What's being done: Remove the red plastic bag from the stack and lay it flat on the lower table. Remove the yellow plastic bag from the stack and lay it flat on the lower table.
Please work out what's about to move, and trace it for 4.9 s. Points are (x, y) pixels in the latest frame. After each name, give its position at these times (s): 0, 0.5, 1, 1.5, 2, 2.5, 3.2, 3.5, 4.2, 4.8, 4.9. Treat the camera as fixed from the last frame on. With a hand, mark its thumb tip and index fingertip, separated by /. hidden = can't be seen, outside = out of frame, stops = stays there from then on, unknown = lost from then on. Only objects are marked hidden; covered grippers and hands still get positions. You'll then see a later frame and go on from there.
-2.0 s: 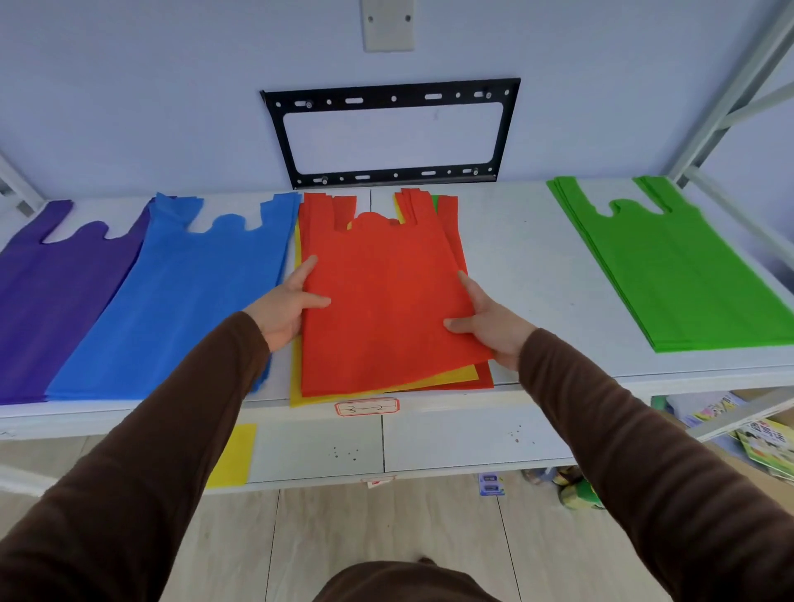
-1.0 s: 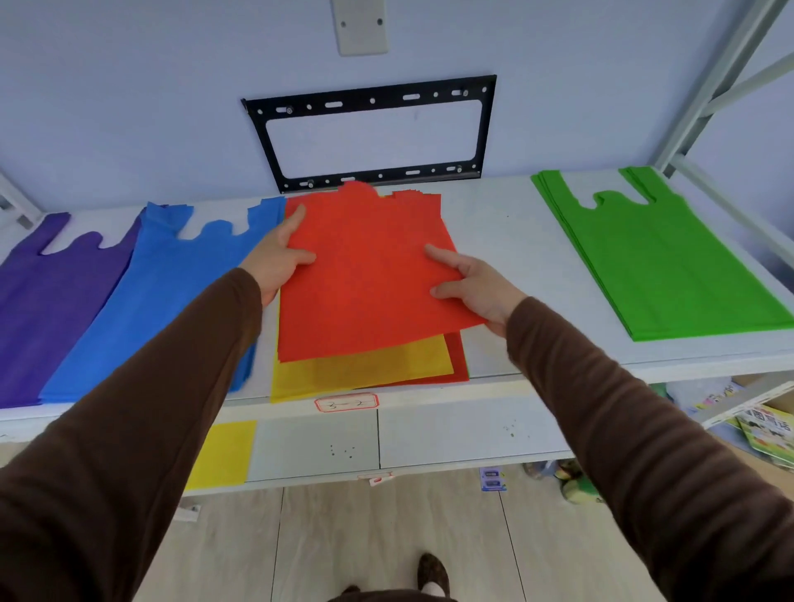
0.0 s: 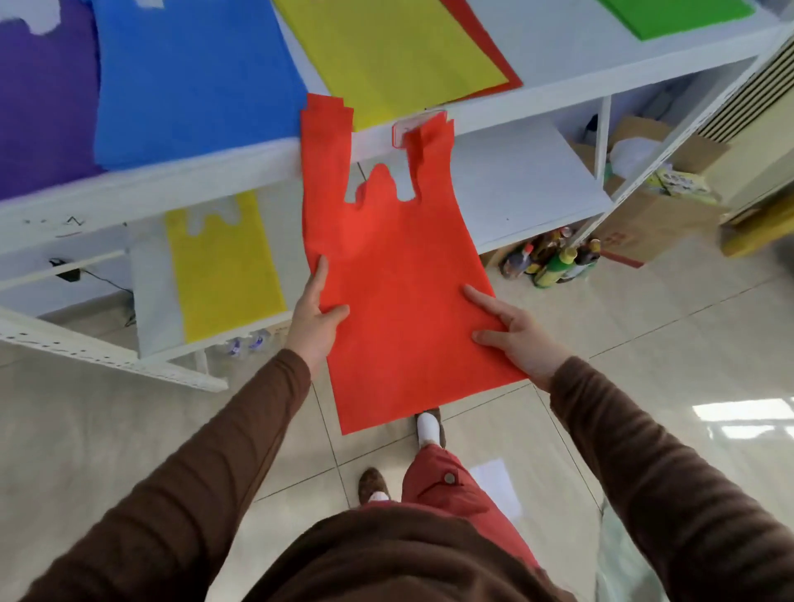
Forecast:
red plastic bag: (403, 304) (379, 251) (332, 194) (336, 236) (335, 232) (344, 243) stops
yellow plastic bag: (385, 50) (385, 50) (385, 50) (385, 50) (385, 50) (385, 50) (385, 50) (385, 50) outside outside outside
left hand: (347, 315)/(329, 262) (336, 257)/(322, 220) (293, 195)/(286, 173) (302, 244)/(287, 221) (301, 238)/(284, 215) (321, 244)/(322, 226) (380, 132)/(387, 102) (393, 49)/(393, 20) (367, 53)/(362, 42) (341, 9)/(314, 20) (350, 1)/(329, 27)
right hand: (474, 340)/(463, 291) (430, 258)/(420, 225) (374, 206)/(367, 173) (377, 247)/(375, 227) (377, 240)/(378, 224) (404, 238)/(398, 223) (481, 113)/(471, 84) (492, 33)/(486, 4) (449, 49)/(459, 15) outside outside

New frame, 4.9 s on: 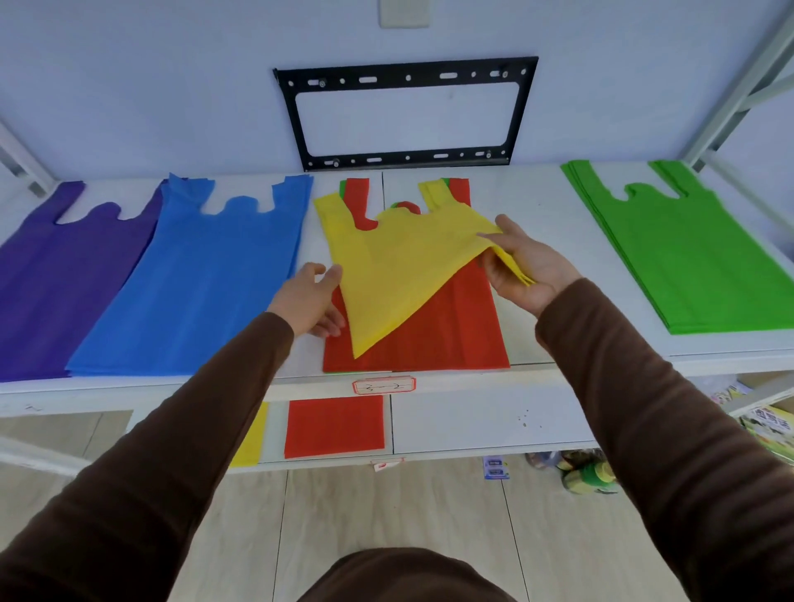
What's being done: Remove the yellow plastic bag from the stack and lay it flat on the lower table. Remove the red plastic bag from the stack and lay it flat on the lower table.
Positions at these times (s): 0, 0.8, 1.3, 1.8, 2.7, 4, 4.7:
yellow plastic bag: (407, 261) (398, 340) (207, 527) (160, 499) (223, 407) (250, 442) (250, 442)
left hand: (340, 268)/(327, 272) (330, 300)/(337, 244) (118, 508)/(142, 441) (101, 473)/(119, 430) (180, 402)/(186, 372) (118, 486)/(147, 461) (313, 351)/(325, 320)
right hand: (477, 241)/(494, 221) (472, 362)/(471, 320) (261, 595)/(268, 521) (194, 529)/(210, 473) (254, 437)/(262, 407) (212, 510)/(220, 473) (454, 376)/(461, 339)

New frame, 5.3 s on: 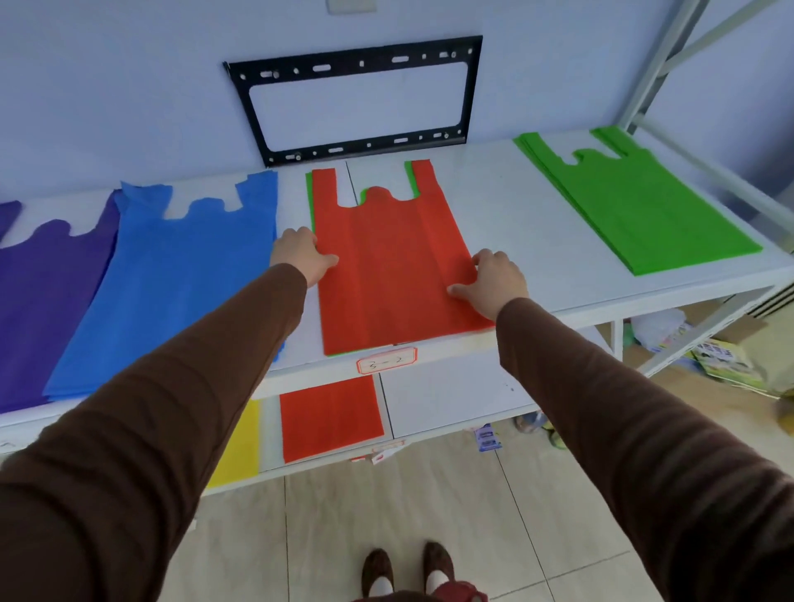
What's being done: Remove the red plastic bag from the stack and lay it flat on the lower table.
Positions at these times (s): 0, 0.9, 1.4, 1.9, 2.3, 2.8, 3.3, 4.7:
red plastic bag: (397, 271) (396, 265) (392, 250) (394, 231) (439, 289) (405, 275) (401, 267) (295, 577)
left hand: (336, 257)/(311, 242) (337, 258)/(321, 251) (330, 240)/(307, 236) (340, 242)/(348, 271) (371, 268)/(357, 217) (334, 251)/(323, 230) (345, 239)/(321, 231) (230, 554)/(233, 487)
right hand: (449, 286)/(478, 265) (455, 269)/(465, 262) (446, 240)/(435, 231) (462, 206)/(461, 198) (506, 293)/(498, 281) (469, 284)/(473, 260) (467, 268)/(472, 241) outside/(358, 537)

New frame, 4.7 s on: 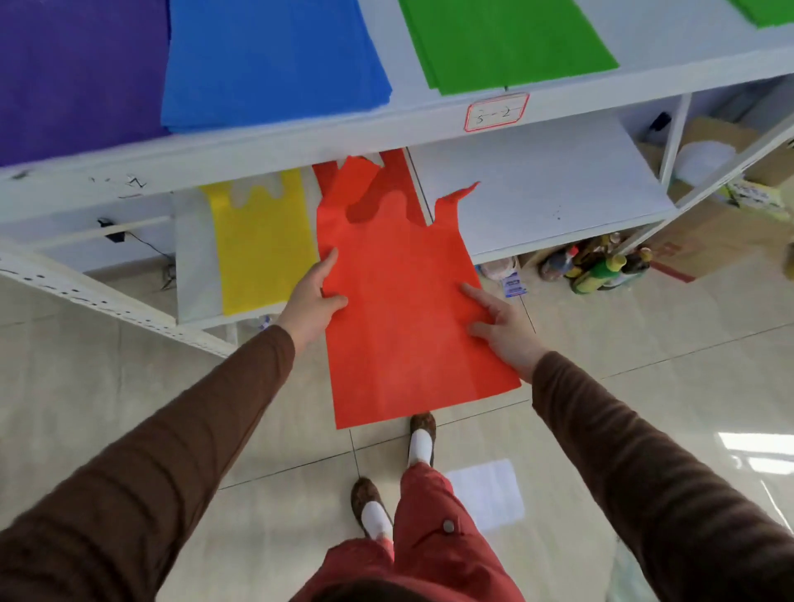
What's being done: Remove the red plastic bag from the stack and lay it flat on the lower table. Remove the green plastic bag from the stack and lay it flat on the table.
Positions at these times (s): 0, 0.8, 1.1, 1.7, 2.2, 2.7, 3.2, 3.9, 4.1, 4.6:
red plastic bag: (407, 317) (375, 181) (377, 222) (378, 219) (401, 227) stops
green plastic bag: (502, 37) (502, 37) (502, 37) (502, 37) (502, 37) (502, 37) outside outside outside outside
left hand: (346, 302)/(338, 253) (330, 190)/(325, 156) (342, 222)/(336, 201) (351, 230)/(344, 209) (411, 214)/(419, 190) outside (430, 9)/outside outside outside outside
right hand: (470, 332)/(460, 286) (425, 202)/(420, 172) (421, 228)/(414, 208) (428, 234)/(423, 219) (503, 221)/(493, 204) (610, 31)/outside (561, 31)/(578, 5) outside outside outside

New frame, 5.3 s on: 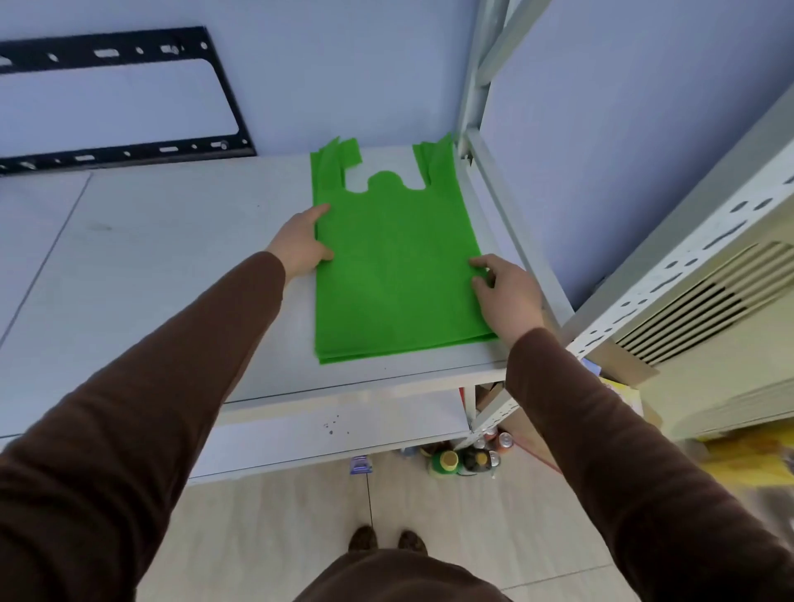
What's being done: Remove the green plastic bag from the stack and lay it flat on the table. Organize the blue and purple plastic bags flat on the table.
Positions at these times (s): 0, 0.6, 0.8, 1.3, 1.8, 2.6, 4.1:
green plastic bag: (397, 263) (397, 262) (395, 260) (394, 259) (395, 225) stops
left hand: (330, 258)/(326, 207) (359, 326)/(337, 277) (361, 358)/(348, 297) (358, 352)/(360, 315) (349, 349)/(348, 316) outside outside
right hand: (482, 277)/(474, 259) (470, 297)/(483, 266) (463, 332)/(471, 278) (478, 336)/(469, 306) (450, 328)/(453, 299) outside outside

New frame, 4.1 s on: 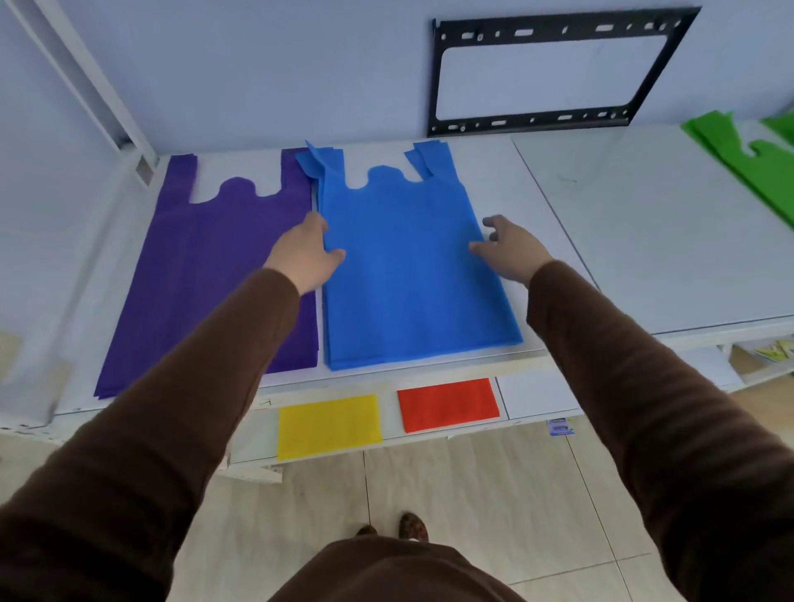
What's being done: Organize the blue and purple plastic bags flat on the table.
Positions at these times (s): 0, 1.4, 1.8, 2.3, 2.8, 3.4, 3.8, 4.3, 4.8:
purple plastic bags: (211, 267) (211, 267) (211, 267) (211, 267) (211, 267) (209, 284) (199, 283) (193, 282) (173, 295)
left hand: (341, 251)/(325, 229) (376, 366)/(384, 317) (371, 360)/(382, 323) (369, 356)/(378, 316) (247, 302)/(253, 268) (138, 328)/(129, 289) (152, 386)/(142, 321) (144, 374)/(148, 326) (183, 408)/(192, 359)
right hand: (472, 245)/(486, 224) (480, 354)/(470, 310) (481, 352)/(469, 319) (481, 344)/(469, 314) (374, 318)/(367, 292) (270, 337)/(297, 296) (269, 370)/(288, 298) (275, 359)/(287, 310) (282, 385)/(289, 357)

